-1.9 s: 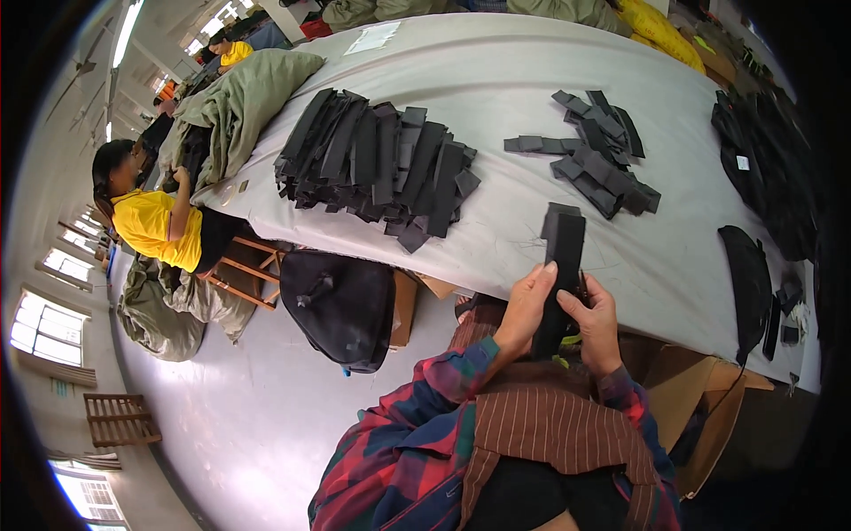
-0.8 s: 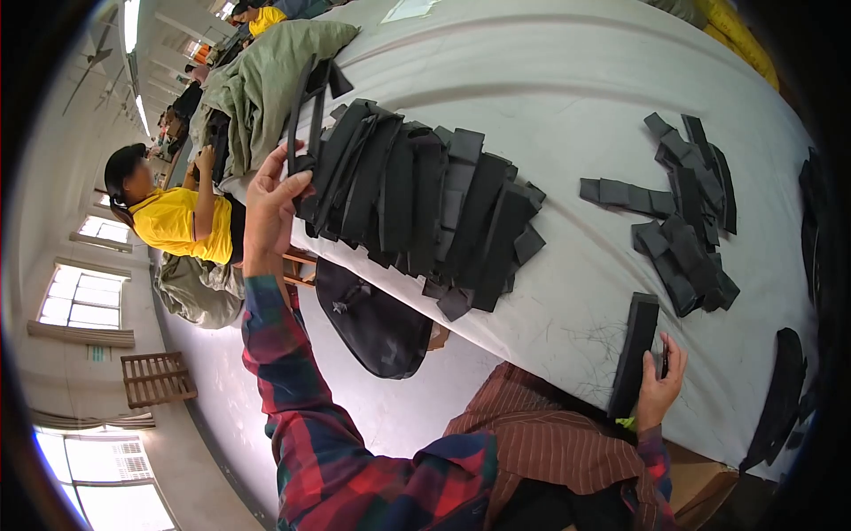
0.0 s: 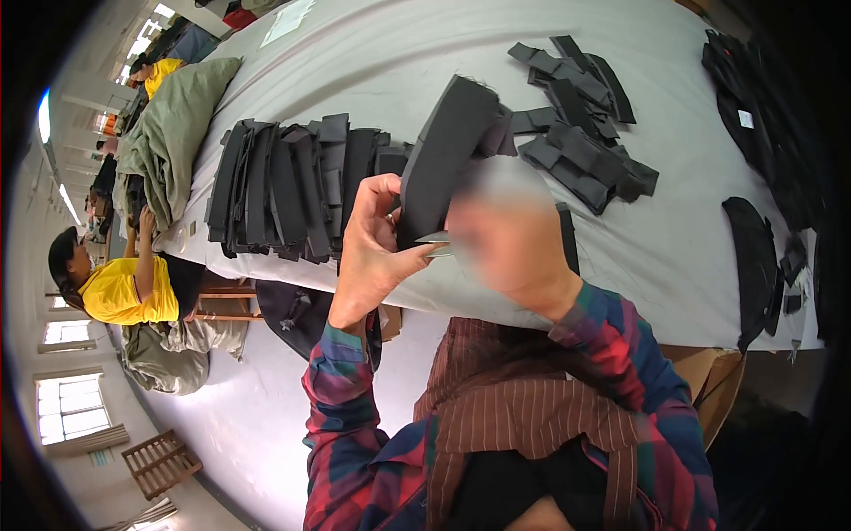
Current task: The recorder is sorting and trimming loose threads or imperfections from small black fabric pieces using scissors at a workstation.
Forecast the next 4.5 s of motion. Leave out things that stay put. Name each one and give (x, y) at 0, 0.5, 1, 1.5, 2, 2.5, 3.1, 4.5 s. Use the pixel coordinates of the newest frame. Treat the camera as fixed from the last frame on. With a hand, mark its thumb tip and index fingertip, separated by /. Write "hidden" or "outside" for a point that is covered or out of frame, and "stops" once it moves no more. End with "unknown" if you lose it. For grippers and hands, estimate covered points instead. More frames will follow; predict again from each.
black fabric strap with loops: (568, 239) (568, 239) (568, 239) (568, 239) (568, 239) (568, 239) (568, 239) (643, 257)
black fabric strap with loops: (445, 157) (443, 163) (479, 176) (481, 195) (473, 197) (352, 208) (375, 168) (226, 180)
thread snips with neon yellow cord: (444, 243) (500, 236) (491, 234) (480, 250) (480, 255) (529, 285) (553, 267) (667, 272)
left hand: (438, 243)/(407, 185) (446, 244)/(407, 192) (456, 251)/(434, 188) (456, 265)/(436, 203) (447, 272)/(427, 205) (406, 274)/(394, 208) (381, 246)/(366, 177) (571, 344)/(588, 319)
right hand: (469, 234)/(460, 222) (502, 248)/(506, 224) (515, 235)/(524, 237) (501, 252)/(504, 244) (501, 256)/(500, 247) (522, 294)/(509, 272) (544, 280)/(532, 258) (645, 269)/(646, 246)

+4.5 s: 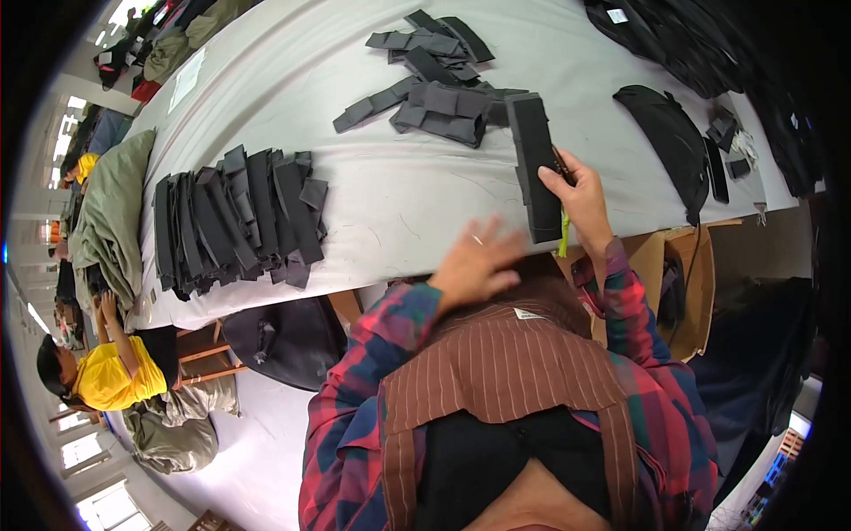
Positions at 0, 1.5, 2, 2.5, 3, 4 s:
black fabric strap with loops: (535, 166) (427, 248) (393, 274) (388, 289) (402, 286) (413, 276)
thread snips with neon yellow cord: (564, 169) (452, 223) (445, 252) (437, 291) (454, 230) (422, 236)
left hand: (506, 274)/(513, 246) (407, 227)/(424, 196) (347, 254)/(381, 219) (348, 262)/(372, 228) (363, 257)/(405, 245) (384, 247)/(415, 239)
right hand: (537, 174)/(534, 155) (438, 235)/(429, 232) (444, 261)/(438, 244) (442, 294)/(437, 286) (443, 246)/(433, 216) (427, 245)/(423, 229)

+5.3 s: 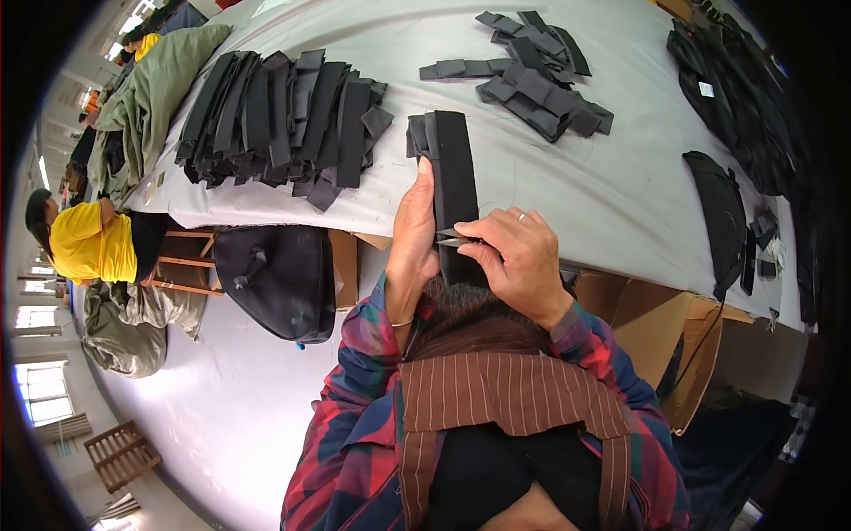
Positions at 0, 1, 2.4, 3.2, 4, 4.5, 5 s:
black fabric strap with loops: (452, 196) (473, 226) (438, 189) (436, 203) (448, 232) stops
thread snips with neon yellow cord: (463, 239) (570, 176) (521, 226) (526, 231) (506, 179) (489, 207) (482, 223)
left hand: (413, 162)/(456, 174) (454, 188)/(486, 207) (406, 205)/(416, 194) (431, 198)/(414, 186) (439, 215)/(451, 189) (436, 213)/(450, 202) (434, 212)/(446, 209)
right hand: (467, 246)/(468, 231) (534, 179)/(540, 164) (489, 230)/(483, 221) (498, 234)/(503, 224) (503, 181)/(498, 167) (490, 205)/(487, 200) (484, 225)/(479, 216)

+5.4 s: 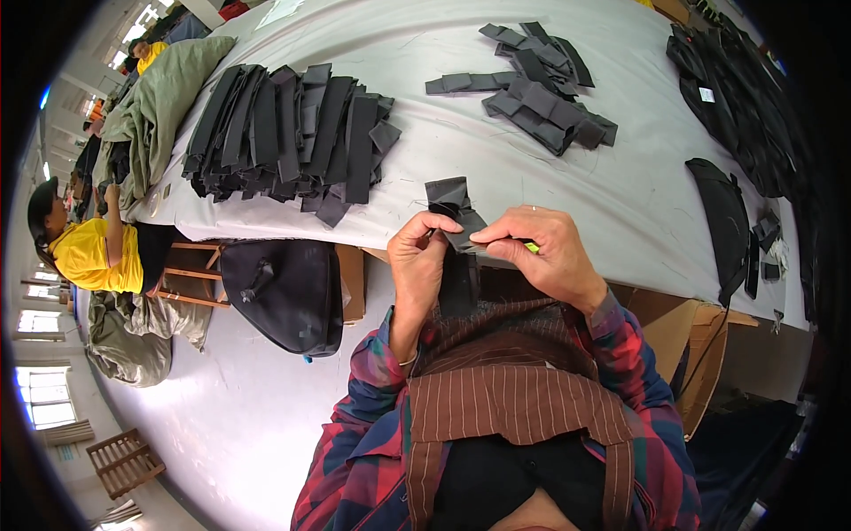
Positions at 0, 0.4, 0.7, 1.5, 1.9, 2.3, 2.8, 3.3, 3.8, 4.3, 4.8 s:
black fabric strap with loops: (456, 247) (460, 244) (462, 240) (472, 246) (454, 250) (453, 253) (432, 249) (427, 228) (437, 226) stops
thread snips with neon yellow cord: (492, 240) (491, 237) (500, 236) (495, 227) (518, 224) (513, 238) (492, 241) (499, 244) (512, 217) (509, 241) (490, 244)
left hand: (445, 230)/(455, 227) (451, 234)/(454, 229) (469, 241)/(452, 191) (471, 262)/(462, 191) (433, 241)/(444, 203) (379, 220)/(431, 202) (418, 225)/(404, 198) (442, 246)/(407, 204) (450, 245)/(405, 206) (437, 238)/(390, 200) (444, 244)/(404, 207)
right hand: (488, 249)/(484, 240) (492, 239)/(489, 232) (496, 242)/(497, 231) (492, 230)/(492, 222) (515, 227)/(512, 218) (505, 239)/(500, 229) (477, 262)/(482, 219) (497, 243)/(499, 227) (501, 228)/(506, 207) (509, 246)/(509, 235) (500, 249)/(501, 242)

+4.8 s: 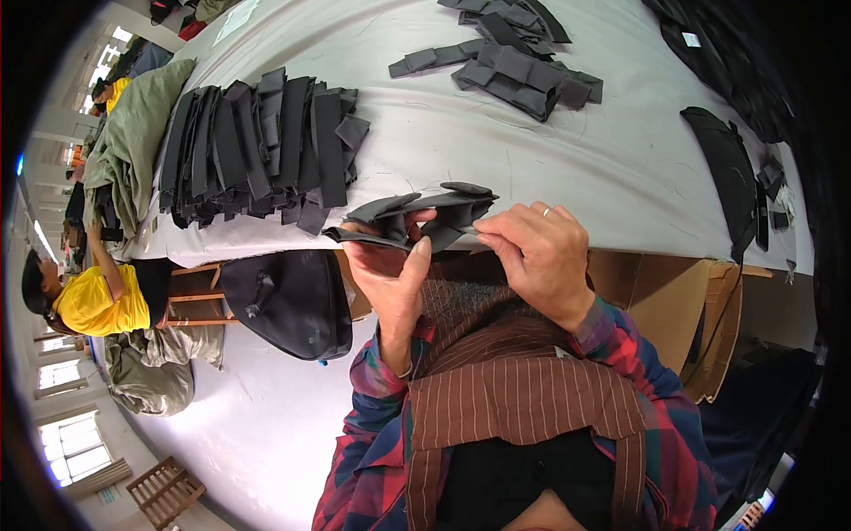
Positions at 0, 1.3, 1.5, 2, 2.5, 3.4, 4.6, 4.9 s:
black fabric strap with loops: (412, 220) (429, 234) (438, 236) (431, 240) (432, 241) (455, 236) (453, 229) (446, 233)
thread snips with neon yellow cord: (479, 232) (495, 218) (485, 221) (492, 230) (479, 233) (484, 190) (493, 233) (497, 234)
left hand: (427, 241)/(378, 208) (416, 236)/(418, 233) (372, 237)/(423, 239) (442, 250)/(417, 202) (450, 255)/(428, 202) (464, 269)/(412, 190) (438, 217)/(451, 205) (426, 212)/(440, 209)
right hand: (490, 236)/(490, 229) (500, 219)/(487, 207) (497, 224)/(484, 213) (494, 232)/(483, 221) (493, 237)/(486, 227) (457, 206)/(463, 200) (488, 228)/(468, 218) (496, 230)/(484, 226)

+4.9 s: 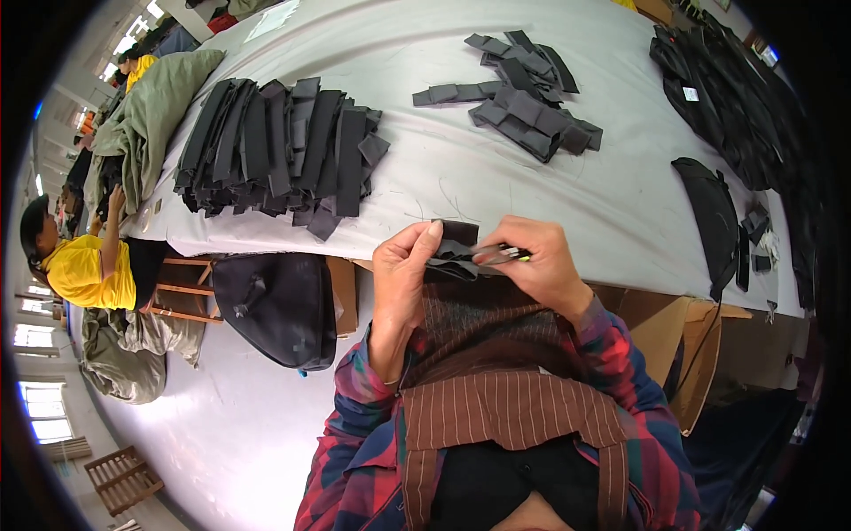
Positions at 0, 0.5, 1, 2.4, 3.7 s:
black fabric strap with loops: (453, 250) (448, 228) (442, 224) (441, 237) (452, 236)
thread snips with neon yellow cord: (499, 255) (512, 235) (466, 253) (477, 277) (483, 243)
left hand: (438, 228)/(450, 228) (447, 256)/(440, 238) (449, 254)/(440, 241) (439, 249)/(425, 225) (459, 265)/(460, 239)
right hand: (498, 251)/(488, 246) (497, 244)/(493, 221) (472, 261)/(473, 248) (465, 283)/(464, 272) (480, 247)/(485, 239)

